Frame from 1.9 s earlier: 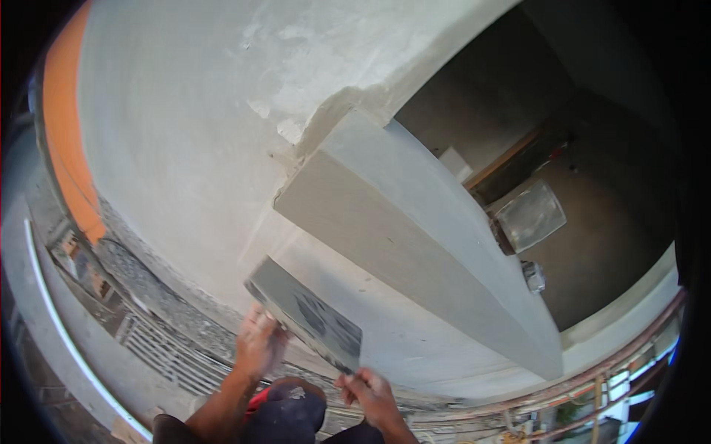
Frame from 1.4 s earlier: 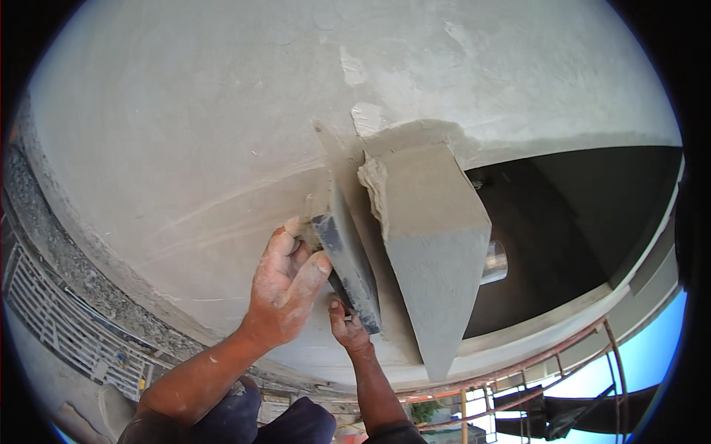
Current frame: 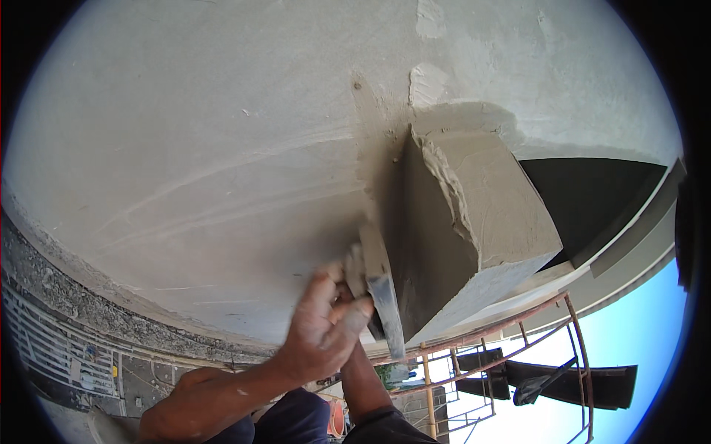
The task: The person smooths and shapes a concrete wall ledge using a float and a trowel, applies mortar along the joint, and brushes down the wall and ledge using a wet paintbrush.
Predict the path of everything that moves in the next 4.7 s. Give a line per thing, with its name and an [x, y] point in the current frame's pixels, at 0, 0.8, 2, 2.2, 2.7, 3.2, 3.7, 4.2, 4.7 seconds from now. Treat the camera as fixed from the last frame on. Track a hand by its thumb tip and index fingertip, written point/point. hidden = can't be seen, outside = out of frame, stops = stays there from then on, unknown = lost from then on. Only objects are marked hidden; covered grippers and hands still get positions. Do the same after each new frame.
dark rectangular plastering float: [382, 291] [406, 273] [354, 275] [393, 224] [393, 318] [411, 255] [403, 335] [422, 243] [392, 327]
left hand: [370, 313]/[363, 269] [394, 284]/[391, 249] [347, 276]/[339, 230] [377, 226]/[362, 168] [388, 325]/[385, 302] [394, 271]/[373, 212] [396, 335]/[390, 314] [402, 263]/[388, 207] [380, 329]/[373, 305]
right hand: [328, 288]/[326, 285] [328, 287]/[328, 284] [305, 291]/[308, 287] [308, 293]/[313, 290] [301, 309]/[302, 307] [300, 313]/[304, 306] [306, 306]/[308, 307] stops

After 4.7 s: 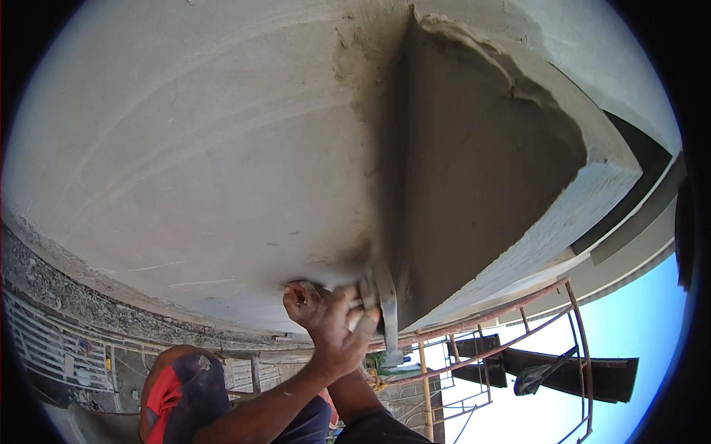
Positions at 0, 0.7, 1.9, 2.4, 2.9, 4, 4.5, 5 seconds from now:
dark rectangular plastering float: [384, 309] [395, 297] [381, 351] [391, 327] [393, 315] [359, 226] [388, 377] [73, 305]
left hand: [370, 310]/[362, 282] [388, 303]/[383, 283] [374, 337]/[372, 333] [383, 306]/[388, 303] [380, 287]/[383, 275] [295, 73]/[334, 92] [358, 345]/[366, 332] [13, 227]/[50, 213]
right hand: [287, 290]/[289, 291] [286, 286]/[291, 288] [285, 284]/[288, 288] [283, 282]/[286, 286] [275, 286]/[277, 286] [281, 284]/[282, 278] [267, 278]/[270, 274] [274, 283]/[276, 286]

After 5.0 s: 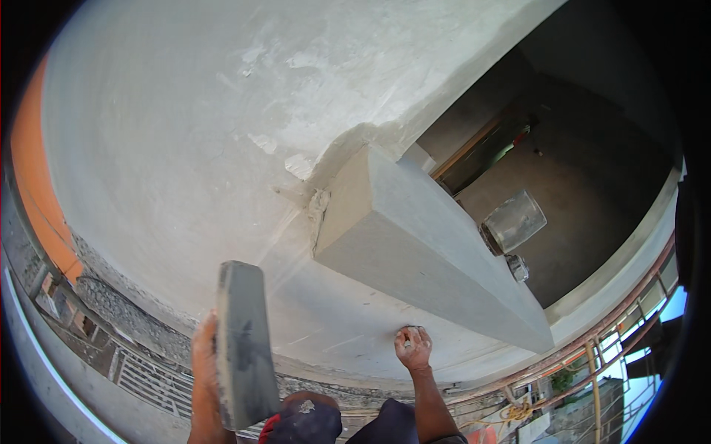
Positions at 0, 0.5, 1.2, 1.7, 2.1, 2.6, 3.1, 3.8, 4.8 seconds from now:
dark rectangular plastering float: [246, 344] [258, 233] [310, 321] [176, 346] [237, 287] [252, 271] [262, 264] [268, 270] [291, 365]
left hand: [209, 313]/[230, 308] [271, 128]/[276, 163] [310, 217]/[282, 247] [145, 302]/[162, 291] [233, 214]/[257, 231] [254, 206]/[278, 223] [279, 185]/[293, 214] [305, 173]/[312, 205] [298, 338]/[305, 344]

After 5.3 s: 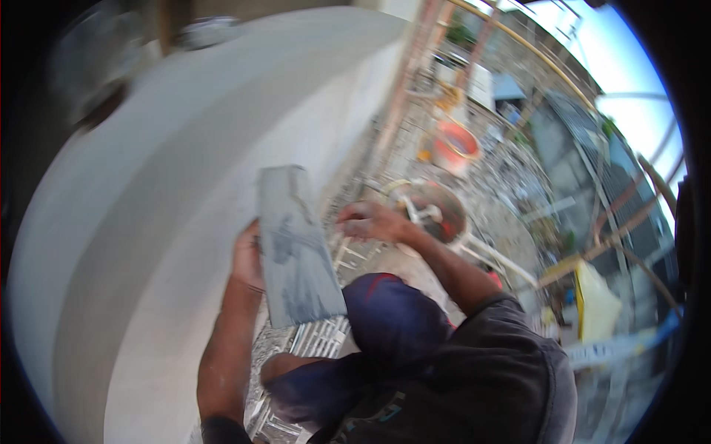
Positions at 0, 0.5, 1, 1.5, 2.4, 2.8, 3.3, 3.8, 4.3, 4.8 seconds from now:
dark rectangular plastering float: [295, 249] [436, 220] [468, 240] [484, 227] [426, 226] [416, 209] stops
steel trowel with wooden handle: hidden hidden [421, 211] [407, 215] [286, 255] [272, 303] [276, 300] [248, 339] [248, 435] [149, 390]
left hand: [261, 221]/[285, 211] [396, 205]/[403, 198] [396, 199]/[387, 182] [430, 222]/[428, 221] [286, 256]/[273, 243] [280, 299]/[254, 296] [273, 318]/[259, 311] [245, 367]/[224, 353] outside [135, 425]/[157, 432]
right hand: [347, 230]/[341, 225] [437, 234]/[424, 220] [475, 253]/[481, 240] [494, 231]/[499, 224] [415, 217]/[421, 226] [400, 198]/[406, 207] [415, 208]/[414, 216] [429, 188]/[429, 194] [323, 160]/[320, 145] [276, 165]/[289, 125]

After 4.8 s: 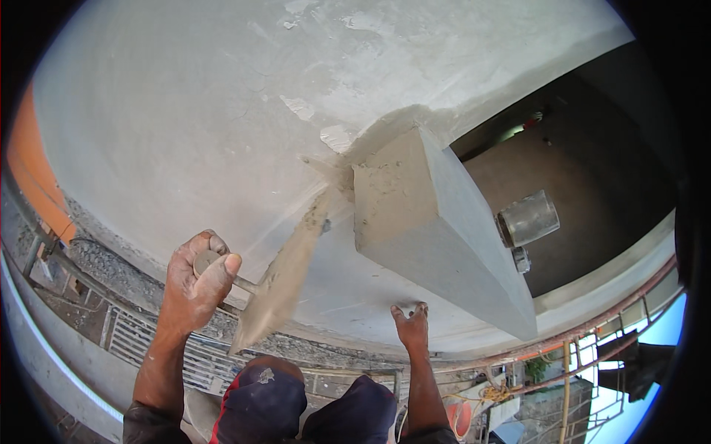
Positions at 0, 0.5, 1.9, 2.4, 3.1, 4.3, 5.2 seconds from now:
steel trowel with wooden handle: [280, 277] [265, 271] [389, 371] [355, 417] [274, 339] [226, 271] [253, 269]
left hand: [237, 255]/[222, 271] [232, 261]/[244, 264] [390, 366]/[385, 351] [346, 428]/[349, 416] [266, 344]/[270, 339] [197, 268]/[188, 272] [218, 268]/[205, 270]
right hand: [394, 308]/[421, 303] [399, 307]/[421, 307] [403, 430]/[394, 431] outside outside [379, 313]/[385, 304] [380, 306]/[385, 305]

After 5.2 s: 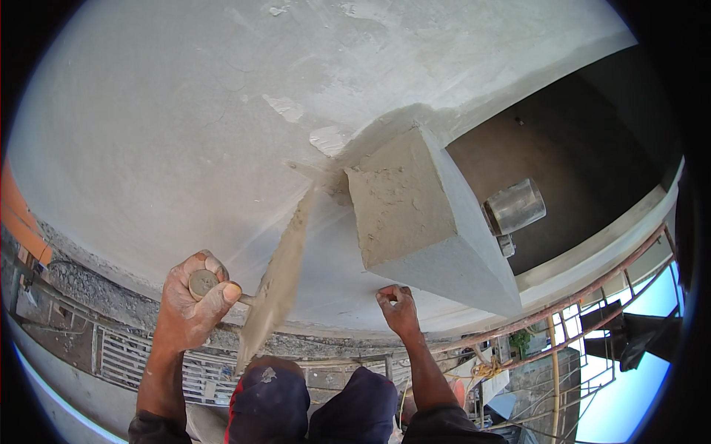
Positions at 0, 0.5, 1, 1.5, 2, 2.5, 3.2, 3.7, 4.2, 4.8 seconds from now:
steel trowel with wooden handle: [274, 283] [269, 279] [274, 291] [276, 293] [233, 271] [308, 281] [306, 281] [314, 269] [323, 251] [187, 172]
left hand: [238, 287]/[220, 290] [239, 263]/[225, 286] [245, 256]/[222, 295] [248, 247]/[227, 288] [211, 274]/[195, 292] [262, 276]/[234, 275] [264, 274]/[231, 276] [272, 260]/[242, 266] [283, 244]/[256, 252] [152, 177]/[155, 188]

